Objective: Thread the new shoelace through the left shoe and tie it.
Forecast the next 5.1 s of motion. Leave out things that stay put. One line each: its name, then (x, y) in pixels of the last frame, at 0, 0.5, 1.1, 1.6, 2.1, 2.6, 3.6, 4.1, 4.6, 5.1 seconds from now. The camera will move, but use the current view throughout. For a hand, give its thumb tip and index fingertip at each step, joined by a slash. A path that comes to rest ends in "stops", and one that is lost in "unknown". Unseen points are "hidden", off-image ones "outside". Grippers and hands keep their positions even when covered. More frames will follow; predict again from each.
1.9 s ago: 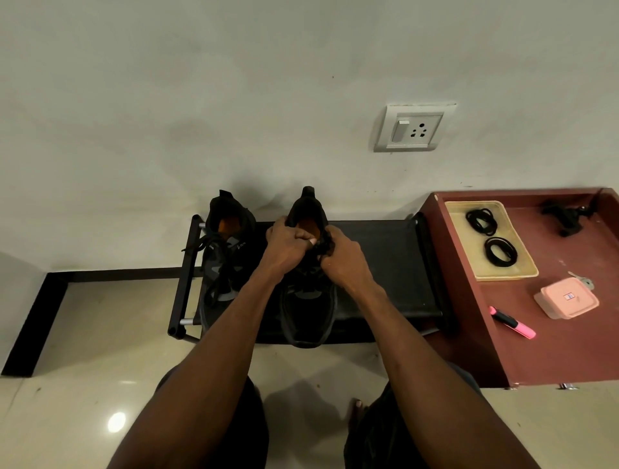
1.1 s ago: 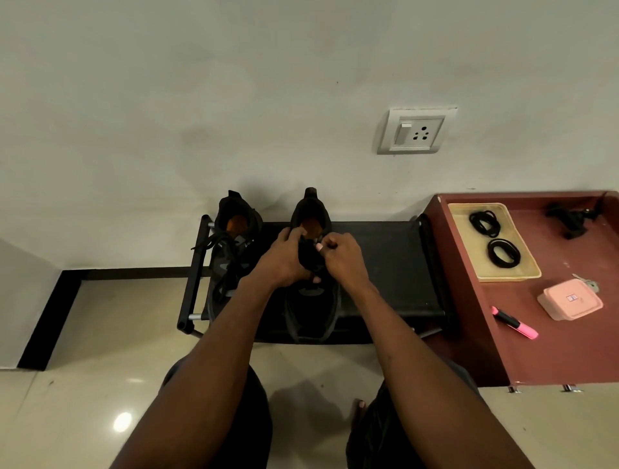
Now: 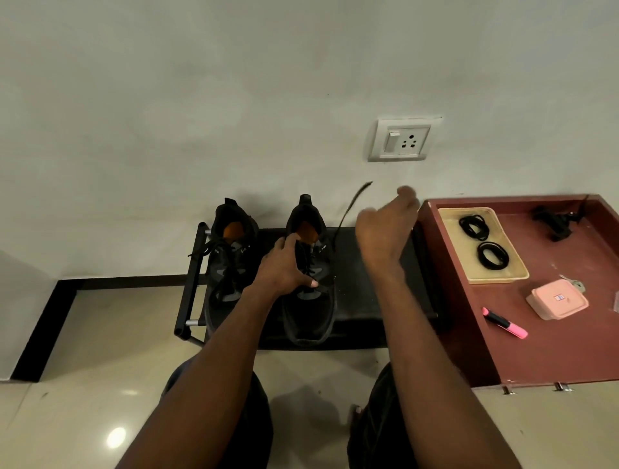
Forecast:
black shoelace: (338, 228) (322, 252) (337, 213) (340, 213) (307, 254) (312, 266) (313, 229) (306, 212) (313, 195) (309, 193)
left hand: (317, 285)/(299, 238) (317, 287)/(299, 239) (316, 286)/(297, 237) (317, 287)/(301, 238) (286, 257)/(277, 226) (278, 236)/(283, 241) (288, 64)/(290, 74) (269, 40)/outside (295, 6)/outside (320, 48)/(316, 60)
right hand: (372, 216)/(389, 196) (327, 247)/(328, 255) (365, 153)/(367, 147) (371, 150)/(380, 143) (321, 266)/(329, 238) (359, 221)/(352, 226) (332, 68)/(331, 72) (309, 78)/(313, 70) (309, 42)/(321, 47) (312, 22)/(321, 23)

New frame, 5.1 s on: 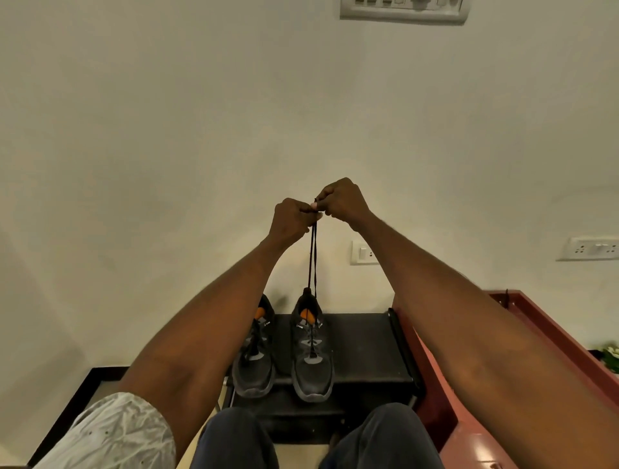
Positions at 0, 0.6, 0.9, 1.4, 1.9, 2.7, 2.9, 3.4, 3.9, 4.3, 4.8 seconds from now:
black shoelace: (313, 271) (309, 261) (296, 280) (307, 325) (308, 330) (309, 330) (309, 330) (309, 331) (308, 322) (308, 294) (311, 272)
left hand: (318, 215)/(316, 218) (309, 216)/(308, 225) (267, 242)/(272, 248) (285, 309)/(290, 306) (301, 323)/(296, 323) (297, 324)/(292, 329) (295, 324)/(290, 329) (294, 326)/(288, 333) (286, 289)/(278, 301) (289, 232)/(301, 238) (310, 231)/(295, 210)
right hand: (315, 208)/(318, 207) (304, 284)/(310, 285) (311, 285)/(317, 296) (333, 319)/(331, 325) (314, 327)/(318, 328) (322, 327)/(322, 332) (323, 327)/(322, 331) (327, 328)/(327, 335) (336, 297)/(336, 301) (339, 243)/(323, 245) (316, 225)/(316, 230)

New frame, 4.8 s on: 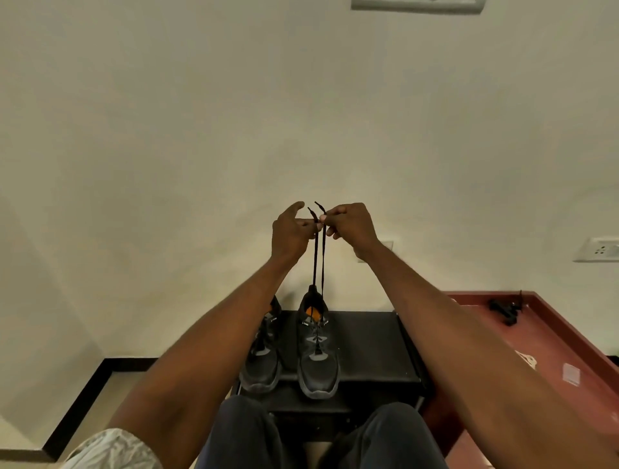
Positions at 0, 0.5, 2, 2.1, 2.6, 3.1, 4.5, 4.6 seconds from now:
black shoelace: (318, 268) (318, 265) (310, 252) (311, 252) (315, 252) (315, 261) (312, 268) (312, 269)
left hand: (318, 226)/(303, 205) (314, 226)/(315, 222) (306, 199)/(305, 203) (307, 199)/(306, 202) (317, 200)/(316, 204) (317, 212)/(317, 213) (304, 226)/(306, 229) (305, 232)/(303, 236)
right hand: (324, 221)/(324, 225) (317, 217)/(317, 223) (307, 342)/(320, 334) (308, 342)/(320, 335) (311, 333)/(322, 329) (314, 221)/(313, 226) (316, 236)/(315, 237) (321, 236)/(315, 236)

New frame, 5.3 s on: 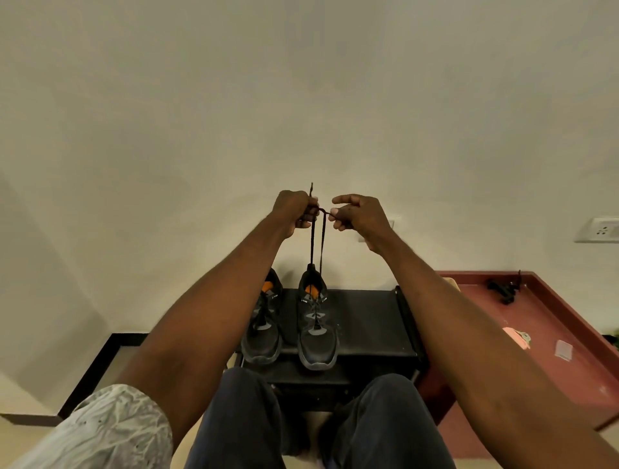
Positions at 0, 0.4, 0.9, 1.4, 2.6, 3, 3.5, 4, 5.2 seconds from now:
black shoelace: (317, 247) (319, 244) (315, 272) (314, 278) (317, 305) stops
left hand: (313, 201)/(316, 205) (292, 205)/(303, 205) (303, 263)/(294, 265) (278, 263)/(284, 266) (305, 304)/(288, 299) (304, 296)/(293, 293) (291, 303)/(291, 301) (290, 311)/(289, 312) (306, 298)/(305, 302)
right hand: (335, 212)/(333, 207) (344, 225)/(340, 222) (331, 260)/(340, 258) (349, 269)/(347, 271) (335, 296)/(342, 303) (336, 296)/(344, 302) (340, 297)/(347, 303) (347, 305)/(347, 310) (333, 300)/(329, 302)

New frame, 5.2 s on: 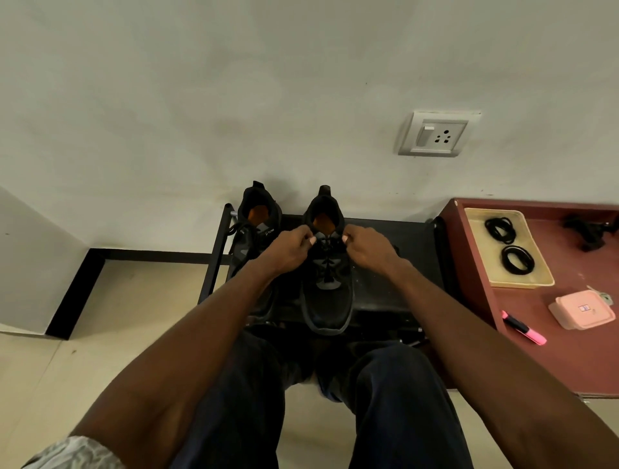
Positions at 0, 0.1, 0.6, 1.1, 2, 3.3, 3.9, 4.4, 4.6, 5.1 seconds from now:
black shoelace: (328, 244) (329, 245) (327, 245) (325, 232) (324, 233) (330, 228) (330, 234) (332, 235) (339, 227) (333, 229)
left hand: (313, 239)/(311, 243) (315, 240)/(309, 246) (310, 235)/(304, 248) (315, 216)/(323, 216) (320, 217)/(321, 210) (328, 224)/(326, 223) (325, 222)/(325, 224) (329, 221)/(326, 237) (331, 221)/(334, 235) (322, 211)/(319, 228)
right hand: (351, 242)/(346, 243) (352, 242)/(349, 241) (349, 242)/(351, 254) (339, 225)/(329, 223) (331, 225)/(332, 204) (331, 231)/(332, 225) (338, 237)/(331, 237) (336, 232)/(335, 230) (346, 223)/(345, 220) (345, 220)/(342, 222)

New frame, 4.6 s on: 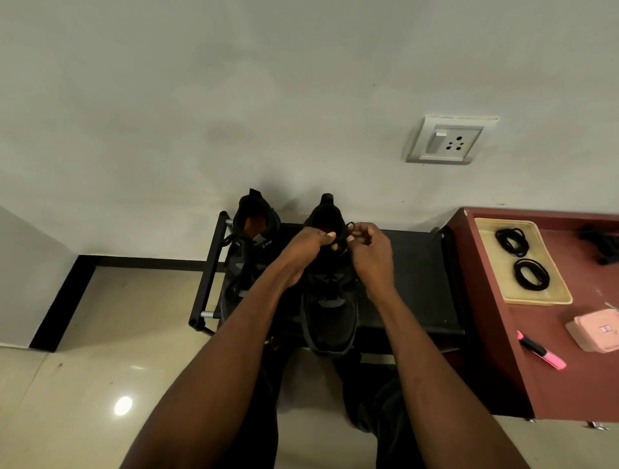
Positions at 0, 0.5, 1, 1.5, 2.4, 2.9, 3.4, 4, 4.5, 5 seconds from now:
black sneaker with orange insole: (329, 283) (329, 283) (329, 283) (329, 283) (329, 283) (329, 283) (329, 283) (323, 284) (322, 280) (323, 304)
black sneaker with orange insole: (248, 265) (248, 265) (248, 265) (248, 265) (248, 265) (248, 265) (248, 265) (255, 255) (270, 264) (295, 260)
black shoelace: (341, 238) (335, 239) (321, 253) (324, 256) (326, 259) (320, 266) (328, 264) (322, 265) (322, 265) (322, 283)
left hand: (334, 234)/(337, 250) (324, 223)/(320, 241) (295, 218)/(301, 227) (296, 223)/(306, 228) (292, 232)/(300, 241) (309, 292)/(317, 291) (309, 294)/(314, 288) (282, 274)/(239, 234) (278, 264)/(255, 237) (247, 261)/(242, 256)
right hand: (350, 236)/(348, 233) (350, 234)/(346, 237) (367, 252)/(374, 254) (374, 227)/(376, 248) (362, 235)/(367, 257) (318, 290)/(336, 310) (363, 306)/(358, 316) (327, 233)/(303, 204) (301, 233)/(272, 224) (336, 246)/(340, 245)

